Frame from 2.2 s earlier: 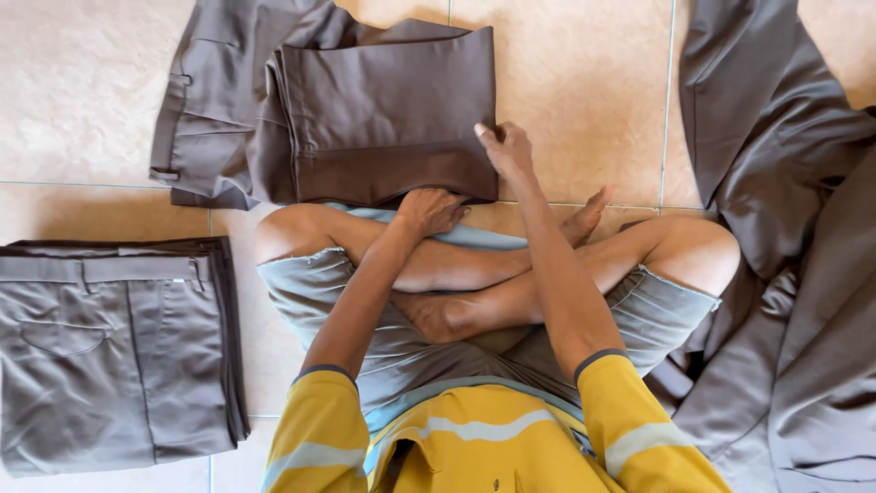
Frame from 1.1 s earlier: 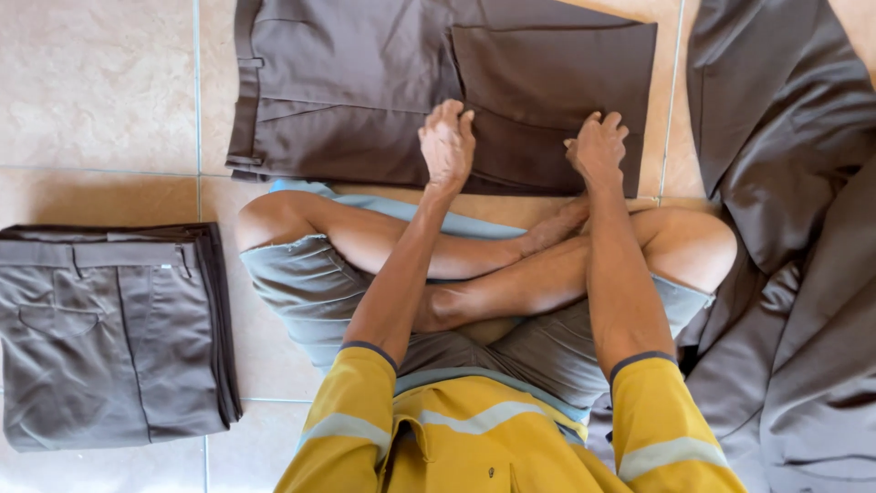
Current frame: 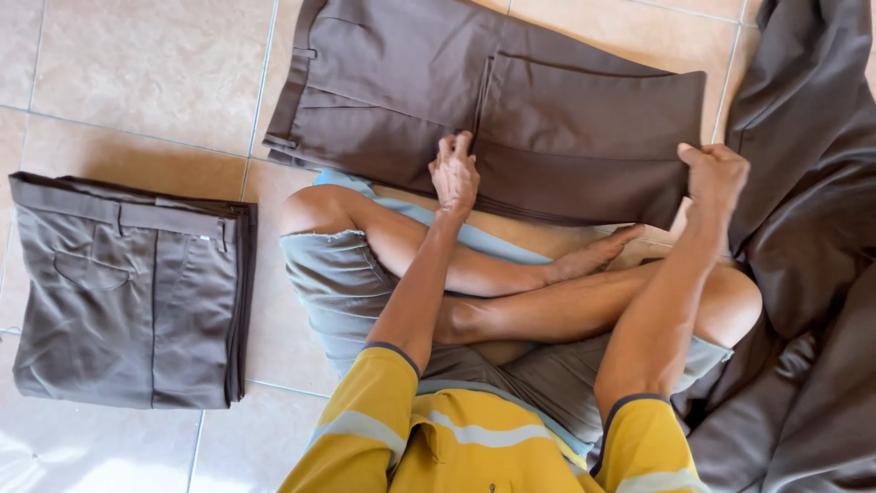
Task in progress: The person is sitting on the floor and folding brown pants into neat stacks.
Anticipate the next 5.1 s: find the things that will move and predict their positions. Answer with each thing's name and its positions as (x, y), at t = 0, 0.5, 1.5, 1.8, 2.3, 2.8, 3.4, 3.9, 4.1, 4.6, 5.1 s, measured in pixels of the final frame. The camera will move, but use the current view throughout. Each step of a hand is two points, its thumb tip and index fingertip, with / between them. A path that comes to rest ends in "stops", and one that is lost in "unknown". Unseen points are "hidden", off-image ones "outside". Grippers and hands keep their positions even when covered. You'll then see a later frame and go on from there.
brown pants: (479, 116) (522, 132) (490, 104) (490, 99) (492, 92) (487, 91) (454, 39) (454, 101) (458, 104) (466, 107) (474, 100)
left hand: (472, 159)/(472, 141) (515, 183)/(520, 188) (529, 212)/(529, 216) (445, 124)/(419, 88) (418, 102)/(380, 94) (417, 82)/(411, 67) (497, 106)/(501, 63) (388, 157)/(359, 132) (419, 177)/(401, 152) (441, 186)/(440, 182) (434, 177)/(435, 177)
right hand: (680, 148)/(693, 164) (726, 67)/(736, 73) (569, 163)/(587, 165) (510, 144)/(548, 116) (515, 148)/(546, 128) (570, 144)/(603, 146) (548, 154)/(573, 150) (521, 169)/(527, 180) (520, 160)/(529, 162) (528, 167)/(534, 177) (525, 173)/(536, 182)

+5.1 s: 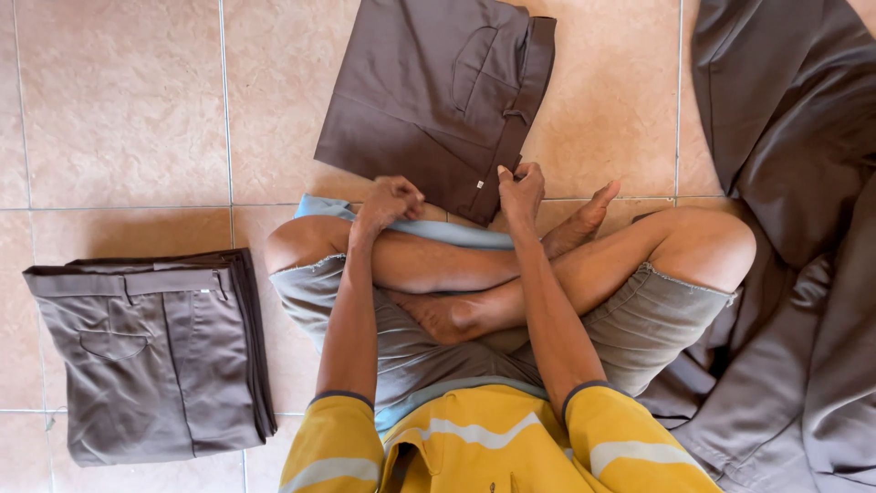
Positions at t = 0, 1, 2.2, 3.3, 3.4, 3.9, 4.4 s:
brown pants: (438, 107) (424, 99) (432, 90) (471, 86) (491, 86) (469, 105) (469, 102)
left hand: (414, 192)/(416, 192) (377, 150)/(361, 109) (458, 144)/(405, 114) (368, 159)/(347, 149) (376, 155)/(352, 148) (385, 163)/(369, 151) (434, 166)/(397, 134)
right hand: (504, 167)/(518, 173) (433, 204)/(448, 193) (577, 143)/(596, 87) (539, 146)/(555, 141) (571, 141)/(588, 141) (560, 143)/(576, 145) (506, 139)/(541, 109)

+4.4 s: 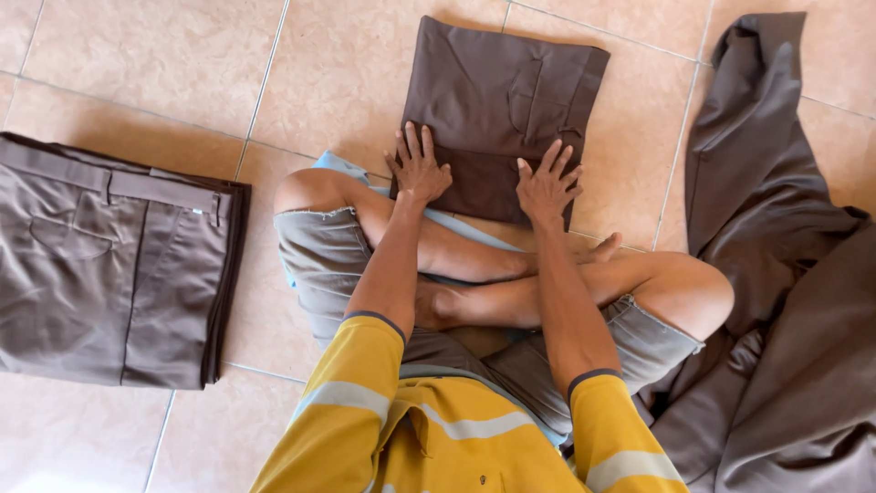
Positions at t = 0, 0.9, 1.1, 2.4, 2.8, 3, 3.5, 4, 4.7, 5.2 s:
brown pants: (500, 120) (507, 115) (510, 114) (496, 132) (501, 133) (502, 136) (487, 141) (496, 135) stops
left hand: (449, 169)/(425, 128) (461, 66)/(435, 32) (464, 70)/(437, 34) (451, 186)/(419, 130) (404, 145)/(387, 129) (424, 146)/(408, 116) (433, 165)/(419, 127) (414, 140)/(398, 121) (415, 125)/(400, 130) (416, 130)/(398, 129)
right hand: (523, 162)/(559, 146) (522, 166)/(558, 149) (521, 167)/(558, 150) (558, 178)/(578, 182) (560, 177)/(577, 184) (550, 173)/(577, 163) (551, 173)/(580, 167) (559, 166)/(577, 174) stops

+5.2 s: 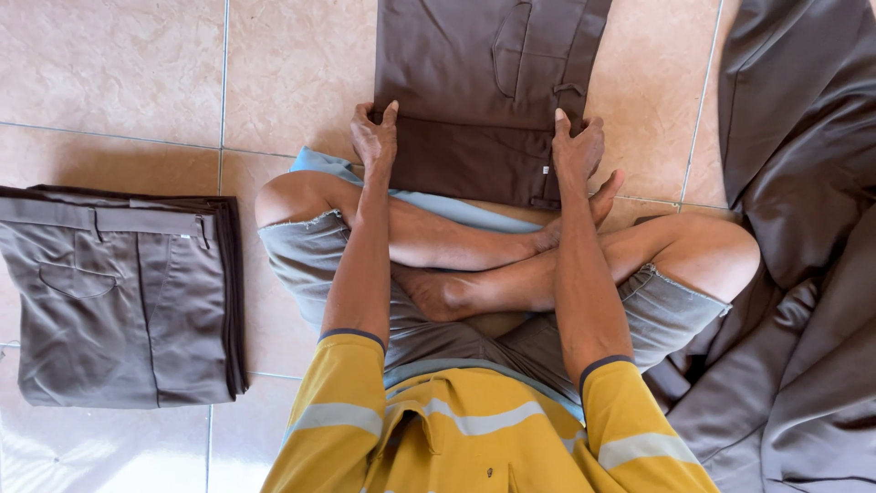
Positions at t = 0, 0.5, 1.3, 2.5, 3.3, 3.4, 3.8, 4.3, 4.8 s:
brown pants: (486, 96) (481, 93) (480, 88) (483, 86) (494, 91) (492, 91) (494, 85) (495, 83) (460, 131)
left hand: (395, 104)/(375, 105) (420, 105)/(386, 76) (440, 113)/(401, 76) (470, 125)/(430, 75) (410, 107)/(366, 93) (408, 106)/(372, 97) (409, 106)/(376, 99) (412, 103)/(383, 90) (363, 146)/(346, 126)
right hand: (556, 113)/(581, 125) (526, 117)/(571, 87) (527, 121)/(569, 93) (473, 141)/(491, 96) (545, 121)/(592, 105) (546, 119)/(596, 107) (553, 117)/(589, 121) (550, 115)/(587, 113) (538, 101)/(564, 94)

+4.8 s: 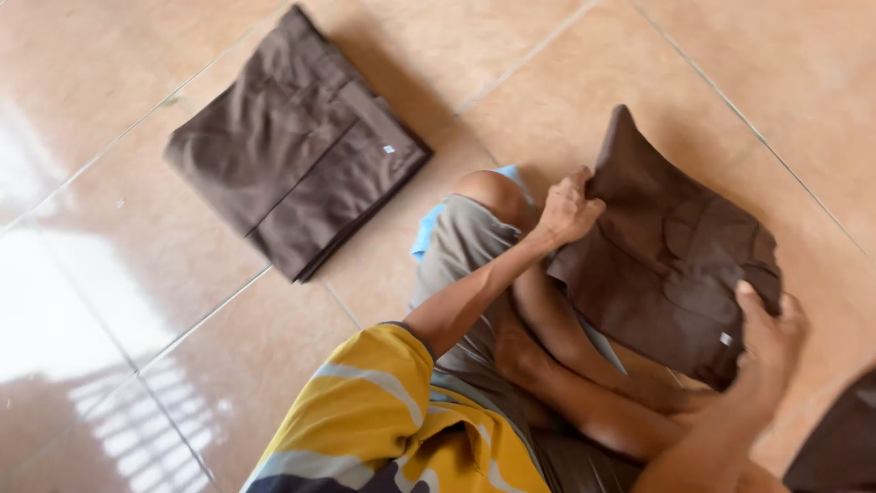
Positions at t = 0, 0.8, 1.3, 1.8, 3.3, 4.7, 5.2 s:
brown pants: (667, 253) (261, 95) (271, 136) (296, 138) hidden (290, 166) (290, 166)
brown pants: hidden hidden hidden hidden outside (744, 337) (653, 246)
left hand: (595, 203)/(590, 180) (180, 176)/(173, 204) (257, 196)/(207, 193) (296, 195)/(261, 180) outside (645, 221)/(660, 209) (610, 303)/(606, 231)
right hand: (743, 285)/(759, 295) (338, 24)/(359, 18) (352, 125)/(352, 86) (368, 150)/(376, 109) outside (736, 386)/(778, 372) (653, 358)/(740, 353)

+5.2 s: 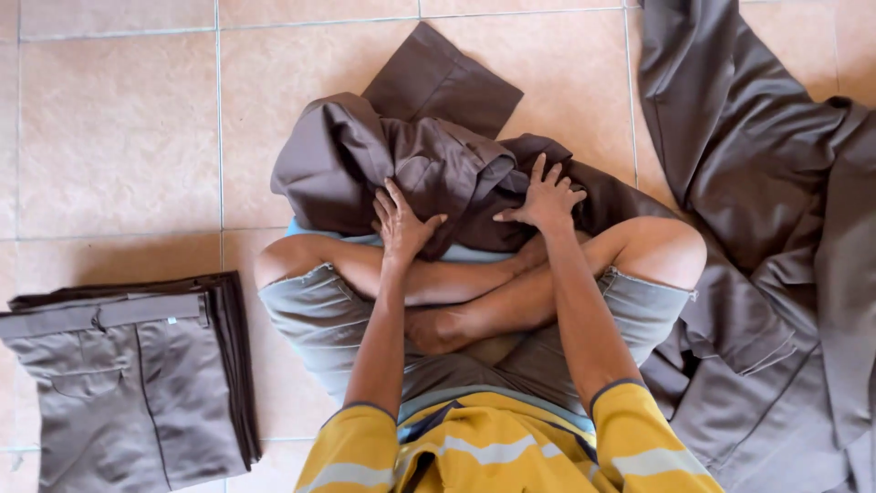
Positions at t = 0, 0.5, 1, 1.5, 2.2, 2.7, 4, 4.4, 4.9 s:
brown pants: (418, 157) (392, 154) (408, 168) (429, 165) (429, 167) (429, 189) (409, 189) (403, 181) (412, 187)
left hand: (444, 220)/(385, 181) (380, 158)/(358, 146) (433, 140)/(388, 100) (422, 225)/(418, 204) (458, 211)/(448, 179) (465, 237)/(453, 216) (367, 155)/(375, 172) (319, 164)/(337, 174) (322, 154)/(339, 176)
right hand: (501, 223)/(542, 158) (462, 170)/(469, 155) (460, 259)/(442, 260) (466, 231)/(470, 210) (522, 188)/(549, 182) (512, 180)/(518, 178) (507, 185)/(490, 182) (491, 167)/(504, 185) (472, 253)/(451, 238)

